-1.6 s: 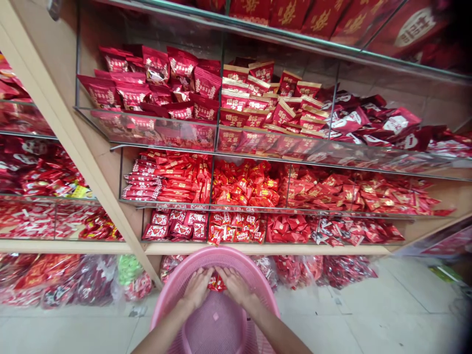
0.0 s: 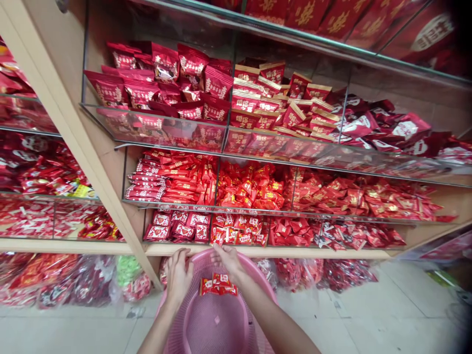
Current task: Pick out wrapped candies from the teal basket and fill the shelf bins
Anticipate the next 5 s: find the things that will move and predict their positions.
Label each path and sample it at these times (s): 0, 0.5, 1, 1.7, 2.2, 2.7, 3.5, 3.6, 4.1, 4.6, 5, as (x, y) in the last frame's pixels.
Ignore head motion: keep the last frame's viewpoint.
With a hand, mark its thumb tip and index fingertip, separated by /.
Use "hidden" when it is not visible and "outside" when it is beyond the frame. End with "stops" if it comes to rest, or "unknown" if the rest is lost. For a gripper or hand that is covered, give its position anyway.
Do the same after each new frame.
red wrapped candy with white label: (228, 289) (228, 289) (228, 289) (228, 289) (224, 280) (228, 276) (234, 278) stops
red wrapped candy with white label: (217, 288) (217, 288) (218, 275) (217, 301) (212, 285) stops
left hand: (189, 261)/(190, 251) (190, 261)/(192, 253) (216, 260)/(222, 263) (213, 288)/(211, 297) (202, 269)/(201, 274) (208, 266)/(206, 274) unknown
right hand: (214, 243)/(213, 252) (219, 246)/(217, 253) (224, 285)/(219, 293) (224, 302)/(229, 307) (222, 287)/(220, 276) (231, 282)/(227, 273) (245, 240)/(244, 236) (242, 229)/(245, 225) (237, 224)/(242, 218) (240, 228)/(244, 224) (246, 229)/(243, 228)

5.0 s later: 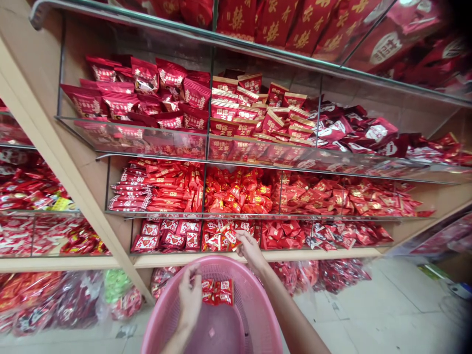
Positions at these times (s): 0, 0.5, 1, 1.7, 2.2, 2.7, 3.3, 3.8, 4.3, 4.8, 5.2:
red wrapped candy with gold edges: (233, 237) (214, 271) (213, 275) (210, 298) (205, 317) stops
red wrapped candy with gold edges: hidden hidden hidden hidden hidden hidden hidden hidden hidden (226, 297) (222, 310)
left hand: (201, 272)/(200, 265) (208, 258)/(211, 260) (205, 262)/(206, 263) (203, 287)/(201, 289) (199, 304)/(195, 304) (197, 303)/(191, 301) (179, 293)/(176, 283) (171, 295)/(171, 284) (172, 292)/(173, 276) (174, 295)/(176, 278) (174, 295)/(176, 278)
right hand: (237, 235)/(235, 234) (225, 263)/(219, 275) (224, 267)/(223, 286) (219, 292)/(221, 300) (215, 316)/(214, 323) (217, 303)/(222, 310) (226, 226)/(235, 221) (226, 228)/(233, 225) (223, 228)/(228, 223) (227, 304)/(227, 295) (231, 321)/(226, 306)

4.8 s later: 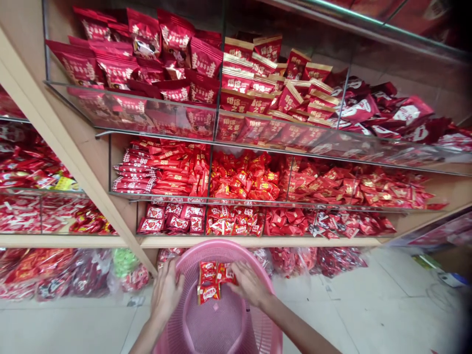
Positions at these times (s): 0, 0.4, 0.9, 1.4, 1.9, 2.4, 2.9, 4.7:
red wrapped candy with gold edges: (229, 276) (224, 288) (229, 289) stops
red wrapped candy with gold edges: hidden hidden hidden hidden hidden (226, 234) (223, 265) (222, 262)
right hand: (229, 283)/(229, 275) (232, 298)/(227, 285) (229, 266)/(232, 264) (249, 216)/(247, 208) (244, 216)/(246, 210) (230, 241)/(233, 241) (228, 271)/(228, 266) unknown

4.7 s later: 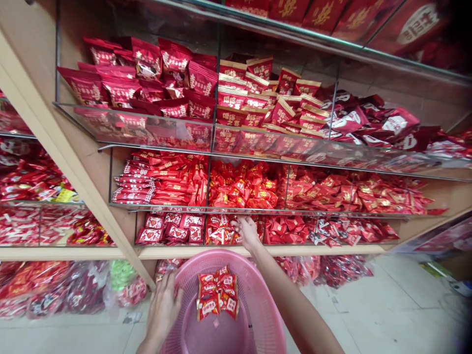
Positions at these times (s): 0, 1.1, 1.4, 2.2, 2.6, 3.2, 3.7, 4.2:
red wrapped candy with gold edges: hidden hidden hidden hidden hidden (238, 236) (237, 248) (232, 302)

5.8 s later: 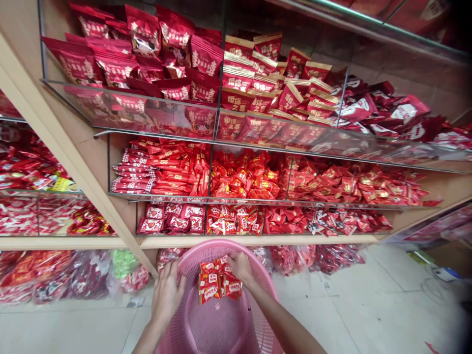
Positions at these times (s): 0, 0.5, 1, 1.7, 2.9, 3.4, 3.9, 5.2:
red wrapped candy with gold edges: hidden hidden hidden hidden hidden hidden (252, 219) (223, 301)
left hand: (181, 273)/(181, 260) (181, 273)/(181, 260) (180, 273)/(180, 260) (181, 273)/(182, 260) (181, 274)/(181, 260) (180, 274)/(181, 261) (181, 274)/(182, 259) (217, 286)/(223, 287)
right hand: (231, 259)/(232, 267) (233, 256)/(234, 262) (225, 256)/(226, 255) (244, 299)/(234, 281) (232, 286)/(226, 281) (243, 242)/(243, 241) (254, 222)/(252, 223) (237, 299)/(239, 307)

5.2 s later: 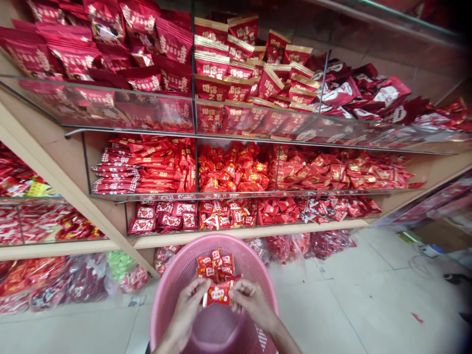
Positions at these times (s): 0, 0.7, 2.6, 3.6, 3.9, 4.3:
red wrapped candy with gold edges: hidden (237, 286) (224, 277) stops
red wrapped candy with gold edges: (218, 294) (196, 270) (203, 276) stops
left hand: (211, 281)/(217, 281) (188, 271)/(188, 271) (196, 270)/(197, 269) (190, 275)/(191, 272) stops
right hand: (231, 291)/(233, 299) (238, 294)/(234, 278) (228, 275)/(220, 265) (236, 214)/(232, 209) (234, 213)/(233, 212) (240, 212)/(240, 216)

